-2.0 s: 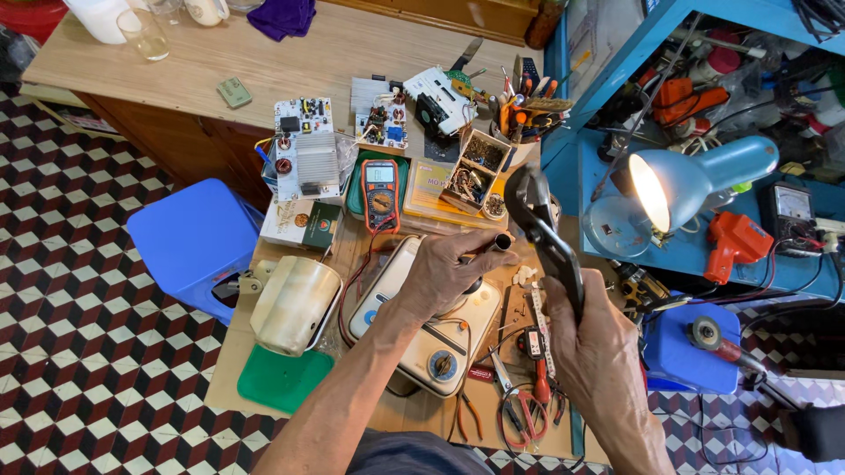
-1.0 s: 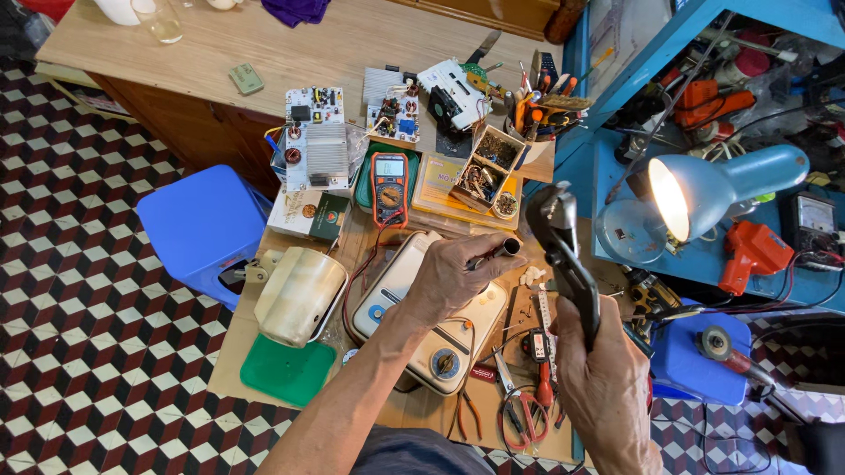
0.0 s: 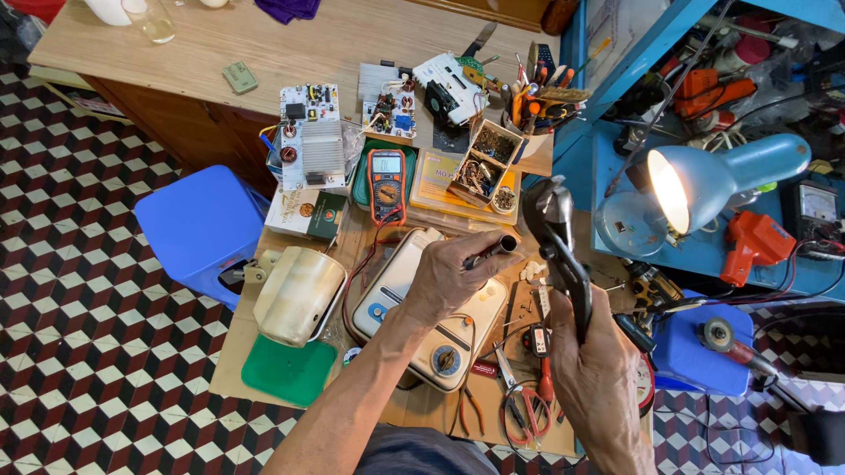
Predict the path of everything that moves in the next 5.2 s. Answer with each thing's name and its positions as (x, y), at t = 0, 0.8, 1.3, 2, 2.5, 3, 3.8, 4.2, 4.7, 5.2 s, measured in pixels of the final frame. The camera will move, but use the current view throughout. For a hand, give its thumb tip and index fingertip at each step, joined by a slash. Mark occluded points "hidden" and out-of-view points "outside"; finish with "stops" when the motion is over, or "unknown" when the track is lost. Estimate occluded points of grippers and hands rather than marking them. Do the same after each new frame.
large metal groove-joint pliers: (568, 268) (547, 262) (541, 269) (551, 270) (545, 288) (557, 293) (584, 277) (618, 331) (574, 426) (543, 444)
left hand: (513, 265)/(509, 244) (514, 265)/(509, 243) (513, 271)/(509, 252) (514, 266)/(503, 253) (511, 265)/(507, 250) (510, 266)/(507, 247) (514, 275)/(512, 248) (511, 278)/(506, 248) (513, 303)/(503, 279) (529, 311)/(509, 301)
right hand: (552, 302)/(559, 298) (543, 299)/(546, 292) (539, 299)/(542, 293) (543, 308)/(546, 310) (541, 316)/(543, 316) (544, 321)/(545, 327) (554, 302)/(552, 315) (596, 359)/(588, 378) (569, 463)/(571, 466) (529, 445)/(532, 443)

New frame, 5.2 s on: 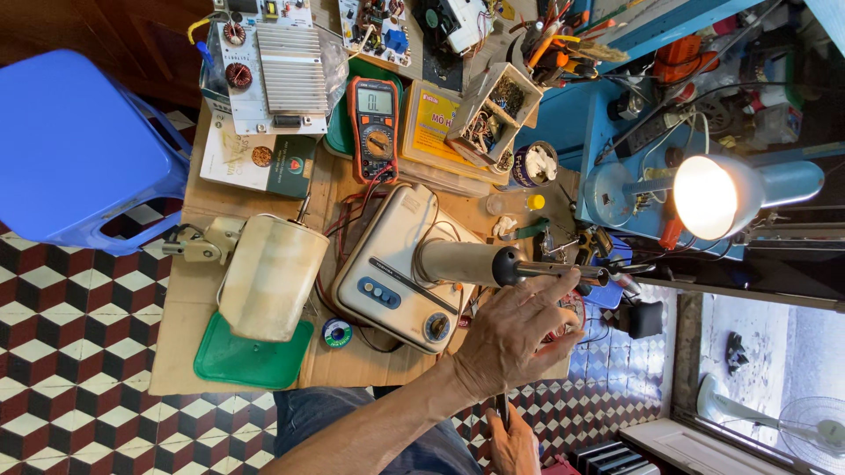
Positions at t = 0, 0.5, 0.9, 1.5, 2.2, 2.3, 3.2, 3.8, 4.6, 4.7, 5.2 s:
large metal groove-joint pliers: (502, 406) (496, 407) (493, 398) (490, 396) (497, 386) (497, 378) (499, 355) (505, 341) (623, 356) (619, 358) (585, 373)
left hand: (578, 340)/(558, 327) (556, 353)/(545, 337) (542, 335)/(530, 323) (543, 305)/(534, 288) (554, 292)/(554, 252) (553, 291)/(553, 251) (528, 278)/(520, 264) (588, 305)/(571, 285) (550, 299)/(543, 268) (549, 300)/(542, 268) (559, 306)/(556, 269)
right hand: (492, 410)/(490, 404) (483, 397)/(480, 400) (481, 395)/(477, 401) (482, 404)/(477, 406) (490, 388)/(486, 394) (492, 383)/(486, 384) (501, 374)/(492, 376) (502, 350)/(495, 354) (628, 385)/(591, 365) (625, 389)/(589, 363) (598, 399)/(560, 374)

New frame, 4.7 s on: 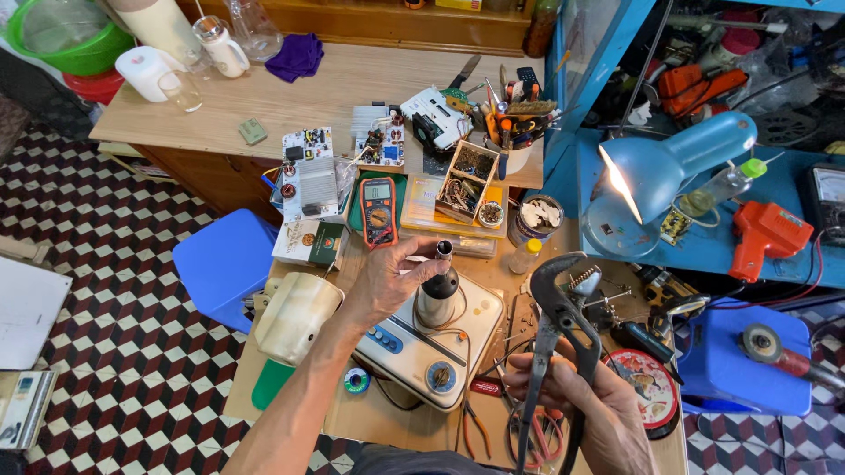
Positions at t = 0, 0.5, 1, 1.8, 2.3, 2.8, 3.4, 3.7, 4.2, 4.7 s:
large metal groove-joint pliers: (562, 332) (513, 345) (458, 349) (583, 361) (460, 325) (439, 310) (439, 314) (447, 314) stops
left hand: (443, 266)/(446, 245) (442, 265)/(451, 242) (439, 317)/(468, 318) (429, 286)/(441, 263) (463, 269)/(476, 253) (462, 264)/(471, 247) (488, 274)/(476, 279) (494, 277)/(486, 285) (487, 291)/(486, 288) (493, 278)/(481, 280)
right hand: (566, 361)/(539, 345) (519, 365)/(499, 353) (482, 373)/(463, 361) (547, 411)/(543, 390) (458, 366)/(443, 342) (443, 346)/(413, 326) (441, 346)/(398, 335) (444, 349)/(404, 337) (443, 353)/(404, 339) (438, 343)/(397, 334)

